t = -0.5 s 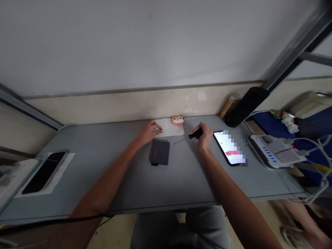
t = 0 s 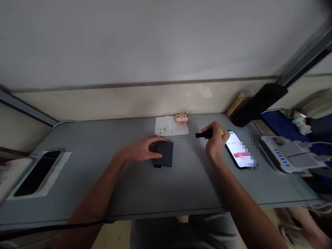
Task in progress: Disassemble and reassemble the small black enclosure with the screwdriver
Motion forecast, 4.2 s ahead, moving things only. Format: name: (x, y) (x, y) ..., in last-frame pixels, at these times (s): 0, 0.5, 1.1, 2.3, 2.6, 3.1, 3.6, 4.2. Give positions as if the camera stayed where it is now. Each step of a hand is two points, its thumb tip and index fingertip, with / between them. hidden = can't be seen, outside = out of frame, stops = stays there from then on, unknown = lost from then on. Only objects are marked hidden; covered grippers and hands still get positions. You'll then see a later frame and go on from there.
black screwdriver with yellow cap: (203, 135) (201, 142) (190, 143) (200, 139) (211, 134) (185, 142) (183, 141) (171, 134)
black enclosure body with circuit board: (163, 155) (169, 153) (176, 150) stops
black enclosure cover: (163, 153) (169, 151) (176, 149) (191, 142) (194, 140) stops
right hand: (213, 123)/(202, 133) (203, 128)/(199, 143) (199, 133)/(187, 145) (213, 124)/(198, 138) (231, 119)/(213, 132) (185, 132)/(183, 144) (184, 130)/(181, 142) (169, 117)/(170, 133)

